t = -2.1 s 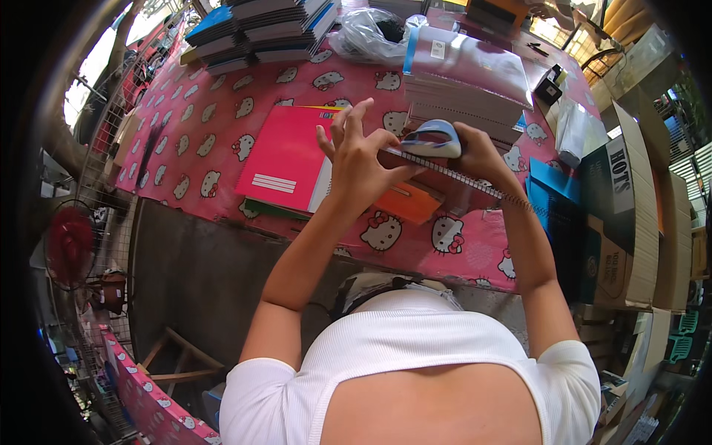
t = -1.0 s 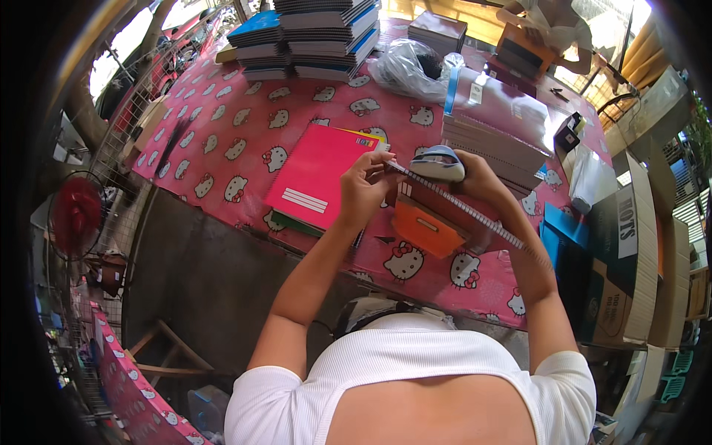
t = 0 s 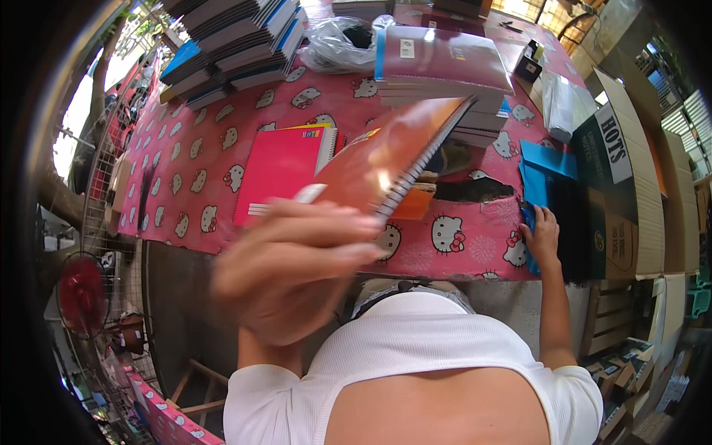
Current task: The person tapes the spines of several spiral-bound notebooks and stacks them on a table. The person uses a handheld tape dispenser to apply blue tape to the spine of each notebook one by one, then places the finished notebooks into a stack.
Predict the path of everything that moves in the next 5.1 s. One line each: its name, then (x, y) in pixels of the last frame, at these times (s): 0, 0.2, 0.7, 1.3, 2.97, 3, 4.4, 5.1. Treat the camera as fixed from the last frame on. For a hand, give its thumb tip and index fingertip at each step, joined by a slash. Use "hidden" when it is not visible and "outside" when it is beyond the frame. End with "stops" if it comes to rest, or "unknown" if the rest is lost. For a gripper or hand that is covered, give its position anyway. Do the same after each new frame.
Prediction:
brown spiral notebook: (384, 159) (391, 185) (394, 191) (230, 174) (285, 185) (284, 185) (272, 176) (272, 176)
blue-handled pliers: (525, 211) (522, 207) (436, 253) (467, 232) stops
orange wooden notebook stand: (414, 202) (414, 202) (414, 202) (414, 202) (414, 202) (414, 202) (414, 202) (399, 201)
left hand: (368, 245)/(357, 250) (411, 238)/(406, 228) (404, 236)/(408, 227) (96, 162)/(99, 155) (308, 168)/(298, 146) (309, 168)/(298, 146) unknown
right hand: (523, 226)/(537, 207) (520, 215)/(530, 199) (442, 269)/(439, 250) (463, 258)/(476, 245) (442, 268)/(447, 272) (442, 268)/(447, 272) unknown

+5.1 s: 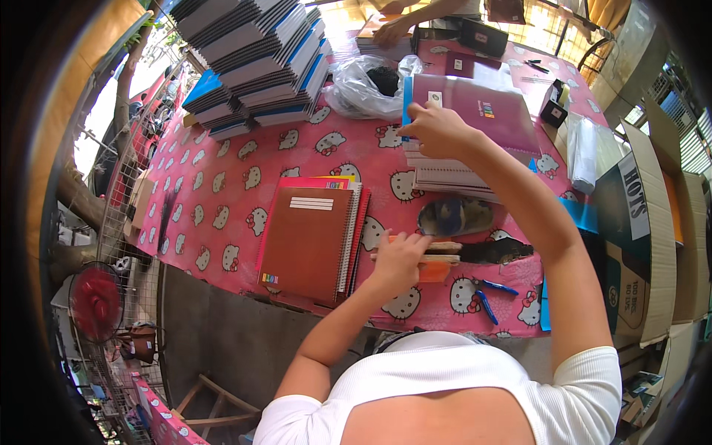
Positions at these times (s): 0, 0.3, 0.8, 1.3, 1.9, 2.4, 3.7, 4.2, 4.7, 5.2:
orange spiral notebook: hidden hidden hidden hidden (440, 130) (417, 170) (457, 86) (442, 224) (444, 243) (428, 246)
purple notebook: (476, 113) (473, 108) (475, 107) (476, 105) (477, 104) (468, 55) (486, 112) stops
left hand: (416, 267)/(429, 237) (437, 263)/(446, 234) (409, 165)/(400, 144) (411, 158)/(402, 140) (418, 141)/(419, 138) (301, 152)/(308, 150) (410, 61)/(390, 48) (386, 215)/(376, 192) (421, 233)/(364, 181) (494, 256)/(495, 244)
right hand: (422, 148)/(408, 133) (426, 141)/(408, 132) (427, 139)/(407, 129) (423, 141)/(407, 132) (432, 118)/(419, 108) (480, 72)/(470, 53) (506, 117)/(516, 97) (486, 258)/(498, 242) (477, 267)/(485, 254) (565, 250)/(574, 248)

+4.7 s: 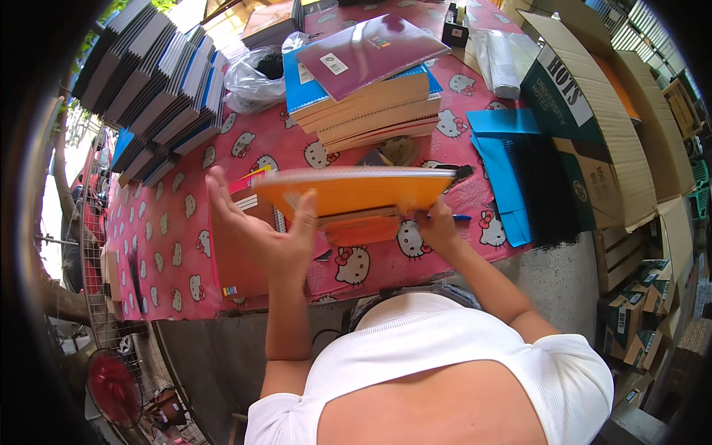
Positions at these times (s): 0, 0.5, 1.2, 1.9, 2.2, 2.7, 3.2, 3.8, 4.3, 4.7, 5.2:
orange spiral notebook: (358, 194) (337, 202) (329, 214) (327, 217) (326, 218) (329, 213) (320, 217) (323, 213) (325, 214) (325, 212) (325, 222)
black spiral coil: hidden hidden (439, 179) (428, 187) (427, 197) (432, 192) (432, 190) (427, 189) (426, 190) (420, 190) (414, 212)
left hand: (313, 192)/(235, 166) (412, 187)/(408, 174) (416, 196)/(413, 192) (424, 205)/(417, 197) (425, 208)/(416, 199) (422, 197)/(412, 186) (407, 197)/(407, 190) (409, 193)/(409, 187) (408, 196)/(405, 178) (408, 197)/(402, 183) (405, 219)/(401, 194)
right hand: (416, 206)/(418, 191) (511, 161)/(521, 156) (441, 194)/(441, 175) (435, 194)/(429, 182) (437, 204)/(429, 195) (431, 204)/(428, 187) (435, 191)/(432, 175) (434, 192)/(433, 186) (426, 188)/(430, 182) (419, 194)/(424, 182) (420, 216)/(426, 206)

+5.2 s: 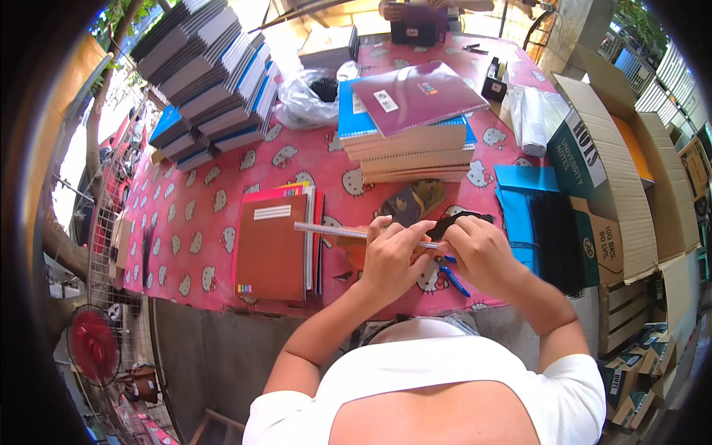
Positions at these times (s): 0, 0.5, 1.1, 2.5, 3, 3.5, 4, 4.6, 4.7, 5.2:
blue and camouflage slipper: (413, 201) (414, 190) (475, 197) (425, 186) (372, 207) (357, 191) (334, 204) (317, 202) (354, 199) (409, 221)
orange spiral notebook: (360, 239) (374, 240) (378, 237) (408, 240) (406, 239) (403, 233) (401, 238) (404, 242) (406, 235) (313, 239)
black spiral coil: (441, 246) (467, 242) (482, 233) (448, 235) (430, 234) (427, 222) (404, 226) (406, 242) (397, 228) (260, 270)
left hand: (431, 251)/(432, 228) (427, 240)/(415, 230) (421, 237)/(405, 204) (387, 230)/(372, 210) (380, 230)/(365, 210) (361, 223)/(341, 208) (357, 222)/(331, 206) (331, 227)/(323, 209) (330, 225)/(324, 208) (293, 269)/(262, 273)
right hand: (445, 250)/(452, 242) (433, 209)/(431, 182) (468, 220)/(453, 190) (438, 219)/(416, 180) (419, 216)/(398, 189) (404, 204)/(383, 175) (391, 211)/(372, 185) (377, 218)/(365, 196) (403, 204)/(394, 185) (451, 282)/(463, 252)

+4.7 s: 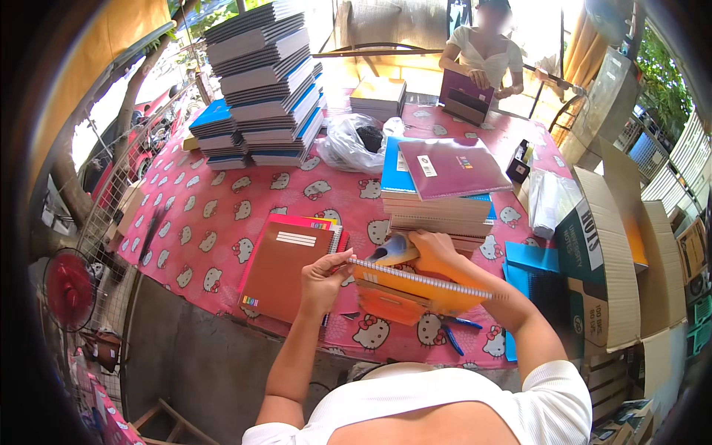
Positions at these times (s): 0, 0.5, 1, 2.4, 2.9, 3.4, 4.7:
blue and camouflage slipper: (395, 249) (432, 265) stops
blue-handled pliers: (454, 330) (448, 329) (437, 342) (471, 317) stops
orange spiral notebook: (423, 289) (362, 274) (381, 281) (280, 268) stops
black spiral coil: (428, 280) (397, 272) (427, 294) (247, 265) stops
left hand: (352, 267)/(351, 250) (348, 296)/(323, 293) (403, 327)/(401, 318) (542, 76)/(514, 53) (589, 96)/(570, 71) (434, 145)/(442, 160) (119, 433)/(79, 373)
right hand: (417, 262)/(412, 243) (445, 341)/(461, 316) (430, 353)/(442, 328) (547, 132)/(626, 91) unknown

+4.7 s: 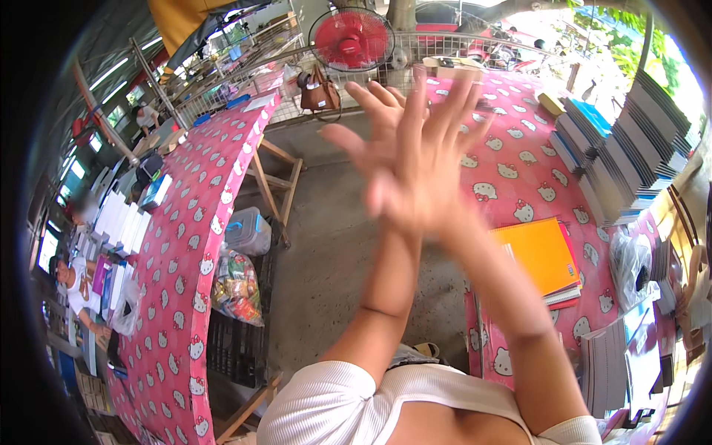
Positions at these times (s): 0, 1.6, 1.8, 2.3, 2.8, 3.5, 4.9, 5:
purple notebook: hidden (640, 381) (599, 385) (578, 363) (601, 367) (604, 372) (596, 377) (601, 378)
left hand: (335, 130)/(393, 69) (607, 345)/(615, 335) (585, 345)/(591, 336) (558, 402)/(595, 396) (568, 407)/(578, 402) (570, 408)/(576, 402) (558, 409)/(569, 407) (563, 409)/(574, 407)
right hand: (338, 132)/(373, 50) (592, 425)/(615, 437) (552, 421)/(558, 419) (525, 410)/(539, 408) outside outside (549, 435)/(560, 426) (557, 432)/(568, 424)

